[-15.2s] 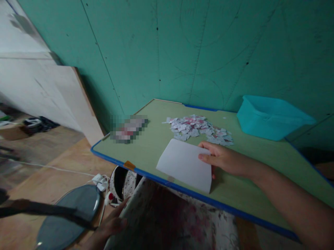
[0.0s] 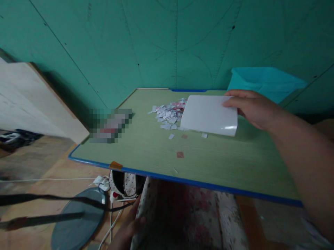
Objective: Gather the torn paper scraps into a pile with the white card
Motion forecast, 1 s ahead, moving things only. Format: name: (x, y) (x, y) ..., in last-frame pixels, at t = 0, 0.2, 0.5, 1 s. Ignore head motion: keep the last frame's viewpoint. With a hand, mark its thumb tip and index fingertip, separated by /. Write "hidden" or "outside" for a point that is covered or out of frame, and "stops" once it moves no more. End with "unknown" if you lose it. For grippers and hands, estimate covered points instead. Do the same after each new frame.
white card: (210, 115) (210, 117) (207, 129) (209, 122)
right hand: (223, 104)/(222, 102) (221, 107)/(219, 106) (216, 116)/(216, 119) (221, 114)/(220, 115)

